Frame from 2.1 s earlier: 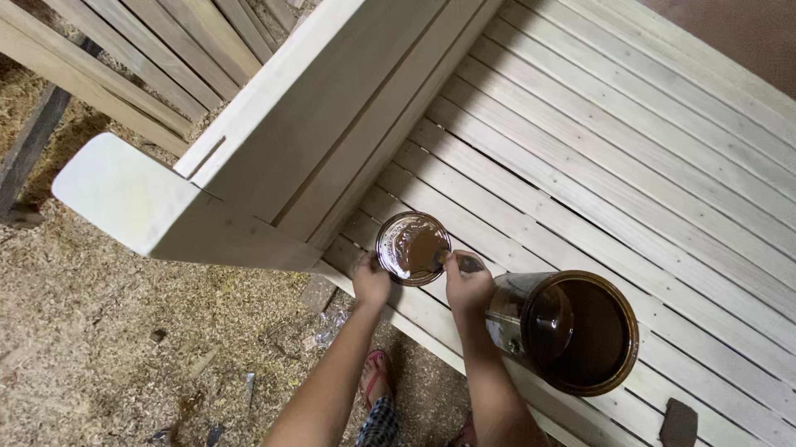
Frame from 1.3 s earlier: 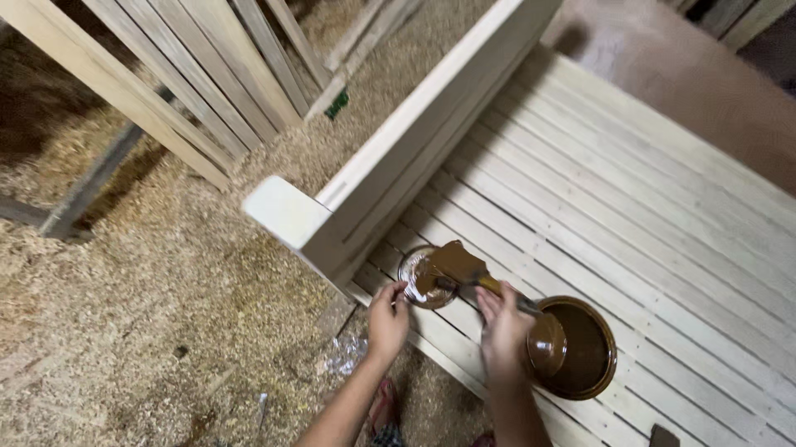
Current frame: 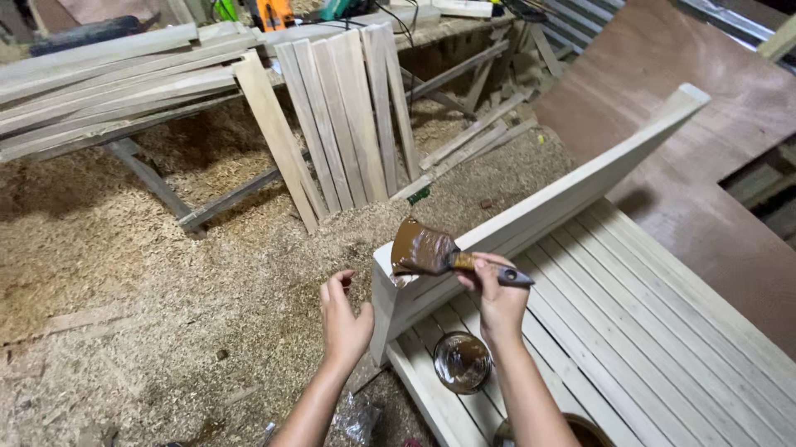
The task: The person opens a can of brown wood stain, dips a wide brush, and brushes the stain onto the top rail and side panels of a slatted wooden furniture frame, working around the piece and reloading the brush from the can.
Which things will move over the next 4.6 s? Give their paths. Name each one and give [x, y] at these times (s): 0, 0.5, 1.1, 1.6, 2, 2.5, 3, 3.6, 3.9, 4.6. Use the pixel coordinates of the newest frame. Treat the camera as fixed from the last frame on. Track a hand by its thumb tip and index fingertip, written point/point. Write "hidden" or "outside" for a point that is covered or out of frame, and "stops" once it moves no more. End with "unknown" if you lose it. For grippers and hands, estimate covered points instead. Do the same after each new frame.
wide paintbrush with yellow and black handle: [455, 260] [523, 300] [489, 378] [459, 400] [455, 405] [446, 417] [453, 436] outside outside [445, 446]
left hand: [362, 305]/[347, 272] [429, 325]/[420, 297] [408, 371]/[406, 345] [379, 387]/[381, 361] [382, 400]/[382, 373] [384, 408]/[386, 382] [384, 413]/[386, 387] [378, 423]/[380, 398] [385, 426]/[388, 400] [388, 427]/[391, 403]
right hand: [483, 259]/[479, 256] [548, 298]/[543, 293] [512, 386]/[510, 379] [473, 405]/[473, 399] [470, 413]/[469, 406] [466, 424]/[465, 418] [469, 443]/[468, 437] outside outside outside

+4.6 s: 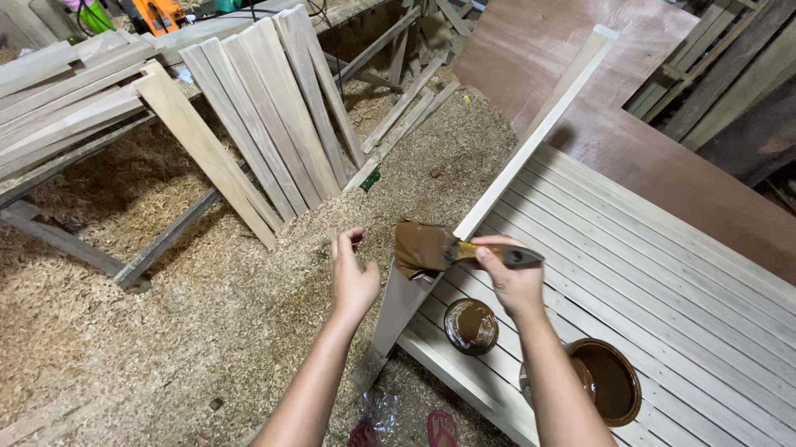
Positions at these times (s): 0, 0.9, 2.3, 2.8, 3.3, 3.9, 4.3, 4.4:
wide paintbrush with yellow and black handle: [459, 251] [523, 224] [473, 179] [495, 198] [525, 145] [520, 206] [476, 248] [478, 255]
left hand: [366, 265]/[359, 229] [424, 207]/[423, 189] [346, 115]/[357, 106] [396, 165]/[409, 156] [442, 129]/[455, 124] [445, 141]/[459, 137] [421, 168]/[435, 166] [424, 177]/[438, 175]
right hand: [483, 251]/[482, 244] [545, 226]/[541, 222] [502, 175]/[498, 177] [514, 198]/[513, 201] [540, 141]/[538, 144] [543, 204]/[540, 205] [501, 244]/[500, 246] [499, 252]/[498, 254]

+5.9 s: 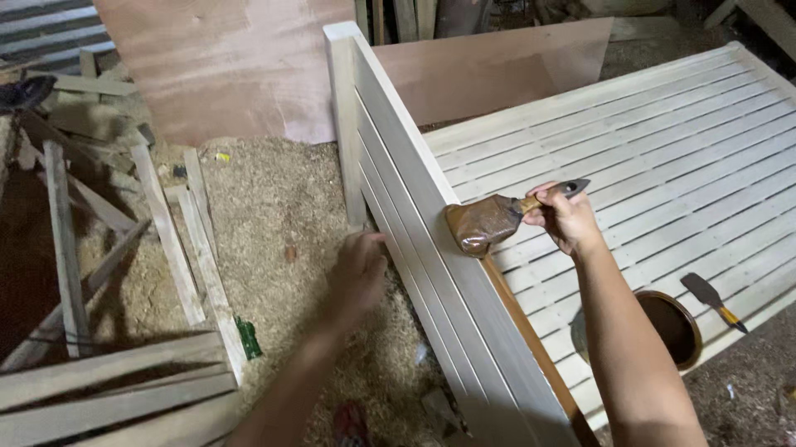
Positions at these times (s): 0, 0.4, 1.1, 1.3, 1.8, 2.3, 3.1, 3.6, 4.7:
wide paintbrush with yellow and black handle: [516, 209] [496, 166] [431, 62] [417, 43] [393, 12] [359, 6] [360, 31] [340, 4] [352, 9]
left hand: [383, 252]/[387, 238] [356, 188]/[356, 180] [366, 80]/[361, 53] [360, 68]/[353, 43] [328, 34]/[325, 9] [289, 1]/outside [305, 11]/outside [309, 11]/outside [301, 9]/outside
right hand: [542, 192]/[535, 192] [519, 151]/[516, 152] [448, 46]/[447, 51] [437, 27]/[436, 32] [409, 3]/[407, 7] [375, 1]/[373, 3] [368, 32]/[370, 31] [344, 8]/[345, 6] [349, 17]/[353, 15]

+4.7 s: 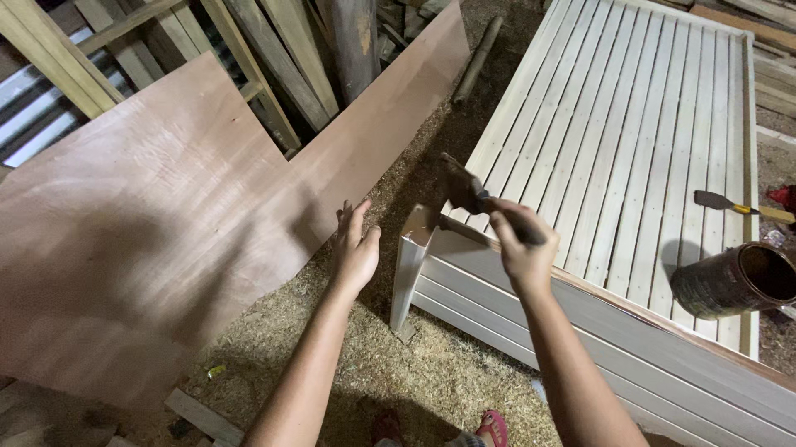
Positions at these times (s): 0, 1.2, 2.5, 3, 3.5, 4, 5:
wide paintbrush with yellow and black handle: [485, 202] [484, 216] [478, 255] [521, 256] [488, 221] [723, 351] [622, 278]
left hand: [376, 226]/[366, 201] [380, 233]/[371, 207] [375, 237]/[367, 213] [381, 236]/[374, 209] [398, 240]/[390, 214] [457, 248]/[453, 219] [537, 255]/[525, 218]
right hand: [493, 216]/[492, 209] [499, 219]/[496, 217] [508, 253]/[504, 249] [551, 251]/[549, 251] [512, 213]/[510, 216] [767, 363]/[761, 362] [645, 274]/[638, 271]

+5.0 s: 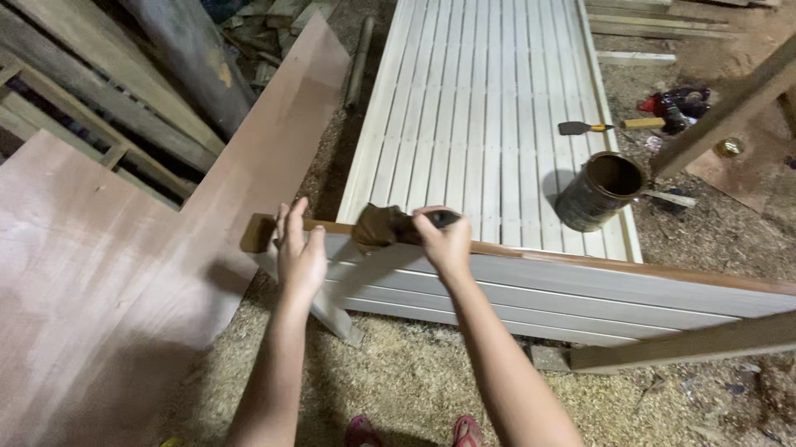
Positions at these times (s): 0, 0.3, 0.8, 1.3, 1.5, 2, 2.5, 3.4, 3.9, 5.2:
wide paintbrush with yellow and black handle: [404, 225] [539, 240] [769, 285] outside outside [596, 298] [454, 270] outside outside [307, 250]
left hand: [318, 229]/[303, 200] [428, 222]/[420, 189] [565, 251]/[559, 220] [619, 271]/[608, 240] [605, 271]/[598, 241] [477, 256]/[472, 225] [407, 243]/[401, 211] [658, 304]/[649, 261] [656, 302]/[649, 262] [198, 278]/[185, 245]
right hand: [419, 215]/[416, 214] [562, 229]/[562, 230] outside outside [795, 354]/[795, 335] [583, 332]/[585, 308] [447, 293]/[448, 275] outside outside [290, 261]/[291, 249]

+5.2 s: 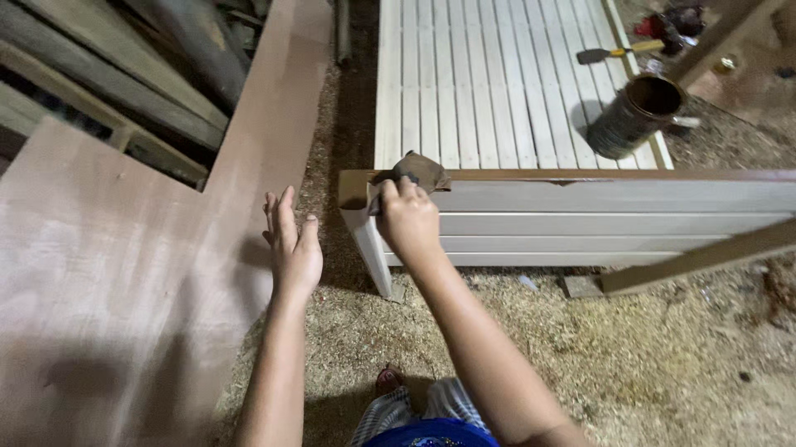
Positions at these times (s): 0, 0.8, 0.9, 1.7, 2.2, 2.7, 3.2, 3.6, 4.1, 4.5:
wide paintbrush with yellow and black handle: [408, 180] [418, 161] [416, 163] [420, 194] [420, 198] [411, 206] [404, 210] [400, 205] [420, 184] [401, 206]
left hand: [311, 218]/[289, 188] [338, 192]/[314, 156] [340, 195]/[318, 159] [331, 207]/[311, 174] [335, 204]/[315, 171] [338, 204]/[319, 171] [343, 204]/[324, 171] [348, 201]/[328, 167] [356, 192]/[337, 159] [353, 194]/[333, 160]
right hand: [392, 194]/[390, 181] [437, 159]/[435, 157] [433, 160]/[432, 159] [427, 206]/[432, 196] [425, 212]/[430, 200] [416, 216]/[419, 207] [407, 214]/[409, 208] [403, 206]/[402, 202] [426, 193]/[430, 186] [410, 212]/[407, 207]

